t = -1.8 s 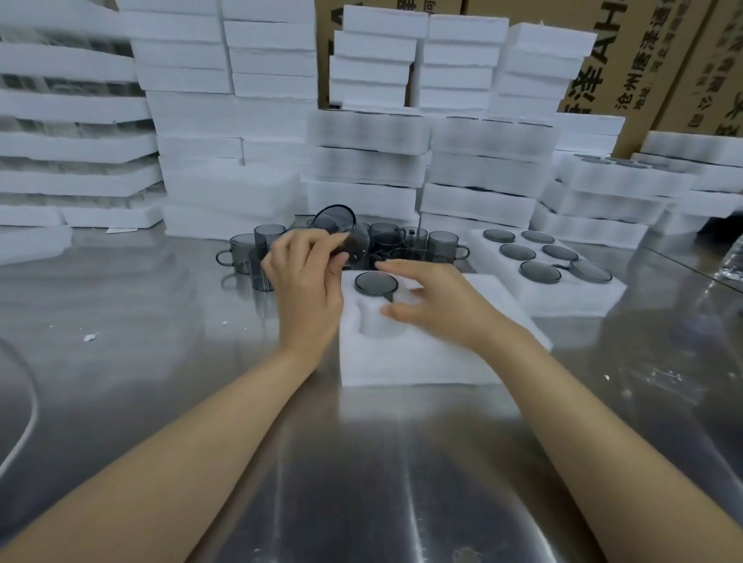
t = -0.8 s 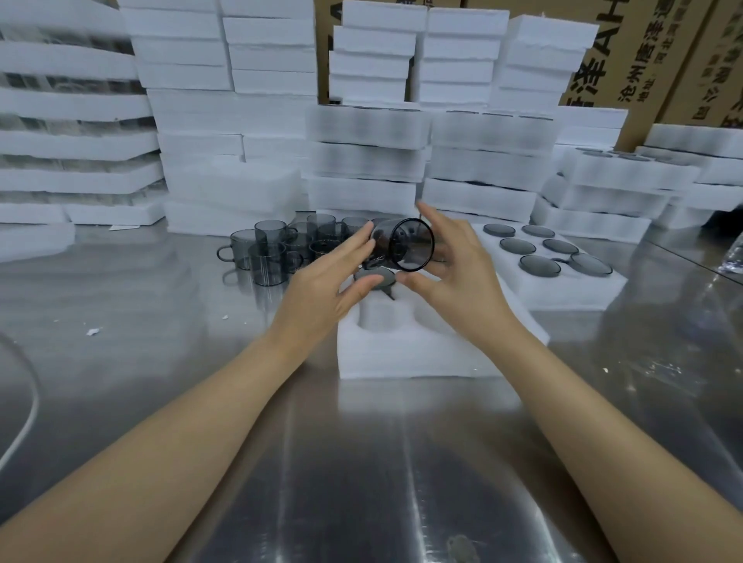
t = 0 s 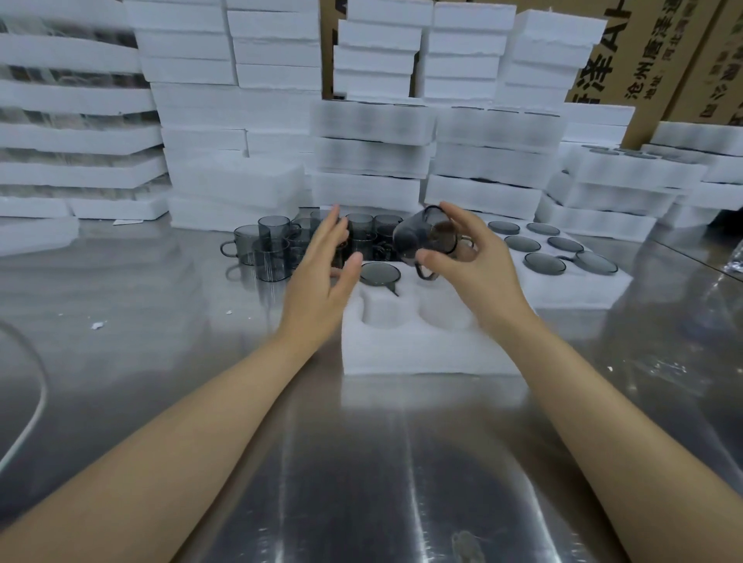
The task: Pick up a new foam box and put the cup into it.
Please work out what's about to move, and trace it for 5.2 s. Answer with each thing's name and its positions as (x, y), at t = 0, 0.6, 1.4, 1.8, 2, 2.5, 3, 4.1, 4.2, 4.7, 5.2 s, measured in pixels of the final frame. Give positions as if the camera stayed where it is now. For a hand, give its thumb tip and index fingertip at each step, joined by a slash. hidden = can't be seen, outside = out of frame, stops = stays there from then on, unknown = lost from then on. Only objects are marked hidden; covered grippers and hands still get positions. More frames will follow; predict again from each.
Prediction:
smoky glass cup: (425, 236) (443, 239) (431, 267) (426, 276) (426, 276) (432, 277) stops
smoky glass cup: (273, 263) (273, 263) (273, 263) (273, 259) (272, 257) (293, 200) (391, 262) (503, 237) (503, 241) (487, 269) (475, 277)
left hand: (359, 251)/(348, 210) (339, 251)/(346, 234) (339, 252)/(352, 242) (281, 271)/(276, 238) (285, 271)/(275, 250) (304, 222)/(297, 210) (386, 283)/(385, 233) (350, 262)/(362, 249) (350, 262)/(362, 252) (352, 263)/(364, 256) (317, 264)/(313, 233)
right hand: (421, 254)/(434, 210) (440, 237)/(444, 210) (419, 275)/(427, 277) (409, 291)/(411, 264) (410, 290)/(413, 265) (447, 248)/(435, 226) (392, 305)/(398, 229) (505, 228)/(516, 209) (506, 233)/(512, 208) (471, 258)/(473, 238) (450, 282)/(458, 257)

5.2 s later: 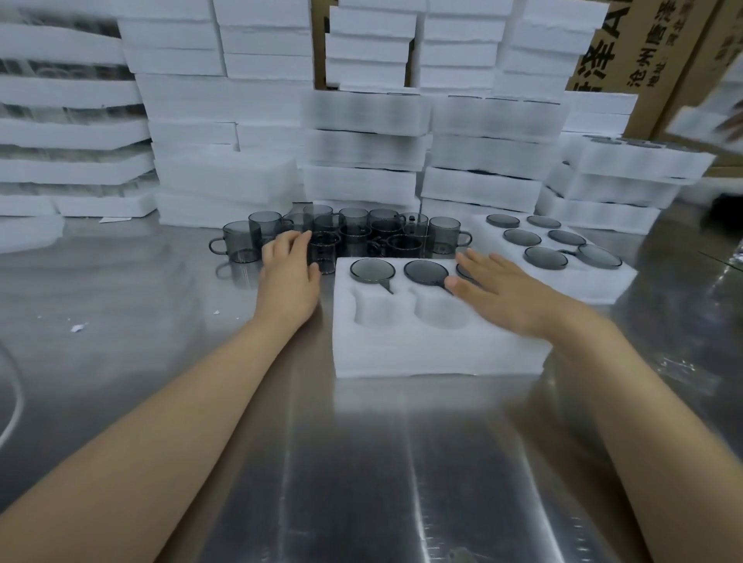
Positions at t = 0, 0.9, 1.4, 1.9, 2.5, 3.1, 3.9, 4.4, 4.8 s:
smoky glass cup: (322, 253) (324, 222) (389, 263) (405, 253) (404, 237) (389, 252) (376, 296) (371, 308) (376, 308)
left hand: (309, 261)/(304, 229) (315, 248)/(323, 239) (373, 266)/(377, 261) (341, 278)/(359, 252) (343, 287)/(359, 251) (349, 288)/(361, 251) (344, 284)/(361, 253) (301, 282)/(293, 238) (289, 273)/(283, 230)
right hand: (447, 278)/(455, 252) (448, 236)/(437, 210) (397, 292)/(395, 221) (394, 283)/(413, 228) (402, 267)/(424, 211) (394, 274)/(392, 219) (366, 334)/(348, 258) (379, 373)/(345, 294) (432, 357)/(393, 299)

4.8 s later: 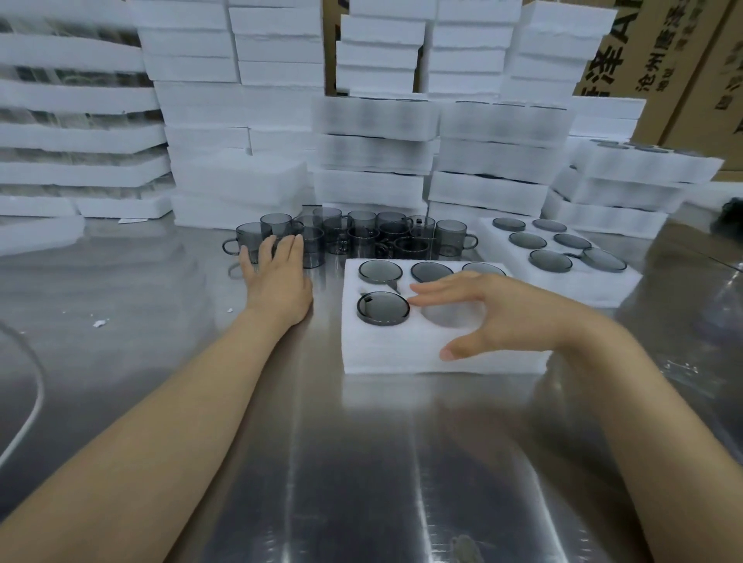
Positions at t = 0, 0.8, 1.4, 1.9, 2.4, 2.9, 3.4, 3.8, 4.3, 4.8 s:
white foam tray: (441, 315) (403, 299) stops
smoky glass cup: (432, 273) (395, 262) stops
smoky glass cup: (483, 272) (443, 258) stops
smoky glass cup: (383, 308) (352, 295) stops
smoky glass cup: (304, 247) (295, 229) (394, 260) (445, 227) (449, 237) (463, 227) (428, 251) (410, 279) (404, 290) (404, 292)
left hand: (299, 273)/(294, 232) (303, 244)/(280, 223) (368, 256)/(381, 207) (286, 242)/(285, 252) (294, 242)/(308, 244) (296, 243)/(314, 249) (297, 243)/(315, 249) (296, 245)/(316, 250) (264, 264)/(265, 236) (268, 268)/(266, 241)
right hand: (438, 355)/(400, 298) (408, 321)/(379, 290) (382, 289)/(397, 212) (454, 231)/(442, 223) (447, 283)/(465, 220) (478, 226)/(420, 246) (426, 250)/(442, 221) (386, 281)/(401, 261) (398, 291)/(388, 253) (382, 319)/(381, 269)

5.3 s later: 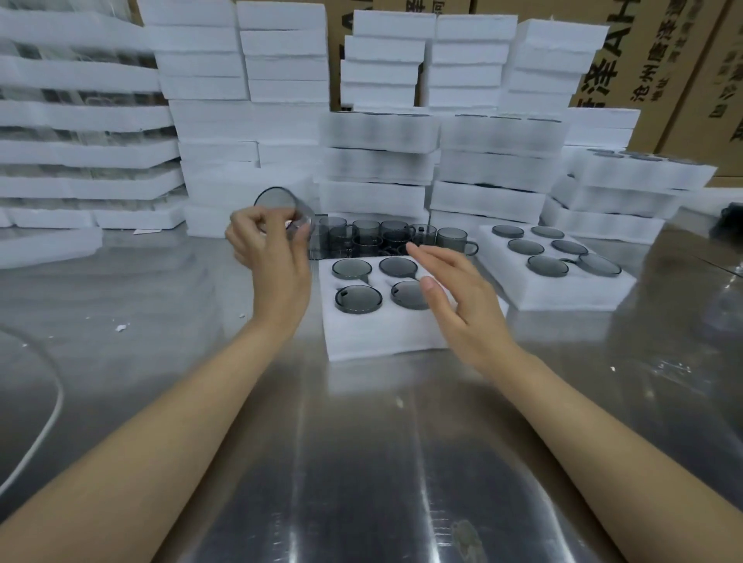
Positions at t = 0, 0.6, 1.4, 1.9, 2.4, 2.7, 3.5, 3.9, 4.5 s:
smoky glass cup: (282, 214) (422, 268) (479, 243) (506, 257) (465, 268) (465, 276) (463, 290) (465, 291) (470, 304)
left hand: (299, 225)/(294, 218) (375, 259)/(377, 223) (284, 262)/(301, 260) (285, 260)/(303, 259) (287, 259)/(307, 258) (287, 258)/(308, 258) (305, 268)/(320, 265) (305, 278)/(323, 276) (309, 255)/(308, 227)
right hand: (426, 276)/(413, 242) (410, 294)/(424, 237) (494, 226)/(481, 229) (510, 234)/(479, 225) (439, 276)/(461, 279) (442, 286)/(453, 246) (432, 288)/(440, 270) (473, 270)/(463, 289) (459, 272)/(444, 277)

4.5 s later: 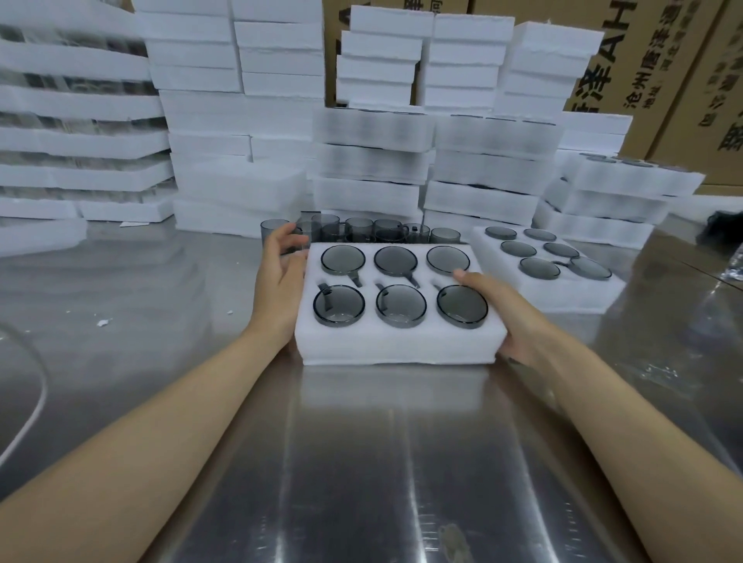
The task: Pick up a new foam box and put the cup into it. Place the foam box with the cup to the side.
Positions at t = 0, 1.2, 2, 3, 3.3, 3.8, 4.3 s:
white foam tray: (401, 302) (581, 239) (571, 241) stops
white foam tray: (240, 185) (240, 185) (240, 185) (240, 180) (226, 157) (364, 232) (394, 272)
smoky glass cup: (396, 261) (567, 201) stops
smoky glass cup: (448, 260) (593, 211) (587, 218) stops
smoky glass cup: (339, 305) (545, 214) (539, 214) stops
smoky glass cup: (401, 305) (571, 230) (562, 230) stops
smoky glass cup: (462, 305) (627, 223) (617, 234) stops
smoky glass cup: hidden (405, 263) (405, 263) (405, 263) (411, 268) (463, 260) (492, 263)
left hand: (301, 252)/(299, 223) (291, 253)/(302, 255) (291, 255)/(308, 257) (232, 209)/(244, 166) (244, 214)/(257, 194) (353, 285)/(385, 261) (332, 263)/(332, 248)
right hand: (452, 273)/(437, 277) (590, 229)/(662, 261) (581, 245)/(623, 223) (414, 290)/(406, 250) (416, 286)/(416, 264) (444, 270)/(465, 271) (473, 259)/(491, 264)

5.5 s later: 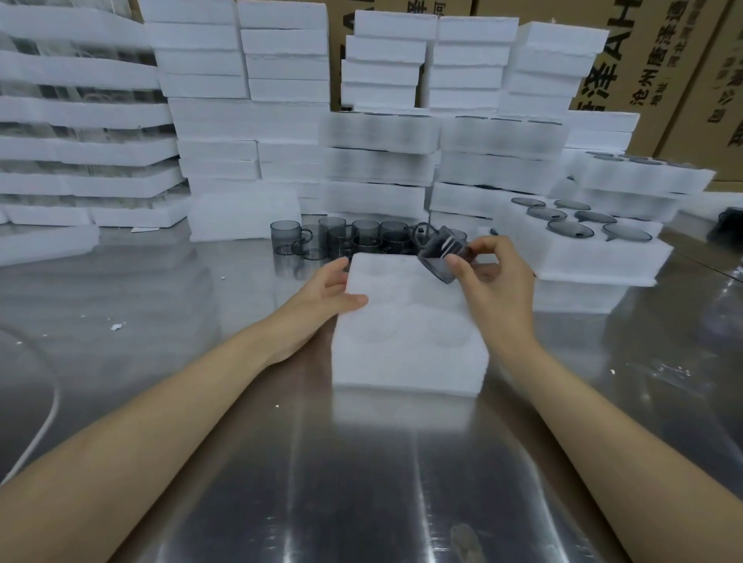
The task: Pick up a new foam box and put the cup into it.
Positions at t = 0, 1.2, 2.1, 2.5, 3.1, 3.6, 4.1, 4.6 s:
white foam tray: (410, 322) (388, 335) (375, 314) (354, 309) (364, 306) stops
smoky glass cup: (443, 254) (451, 275) (442, 285) (417, 293) (417, 300) (428, 301) stops
left hand: (364, 295)/(356, 265) (346, 299)/(353, 267) (283, 258)/(304, 248) (283, 267)/(290, 250) (280, 268)/(293, 254) (287, 272)/(299, 254) (305, 256)/(310, 252) (304, 263)/(313, 251)
right hand: (448, 252)/(467, 251) (447, 284)/(439, 255) (429, 282)/(433, 255) (412, 279)/(403, 265) (398, 299)/(393, 280) (464, 255)/(444, 262) (433, 248)/(436, 234) (466, 252)/(472, 247)

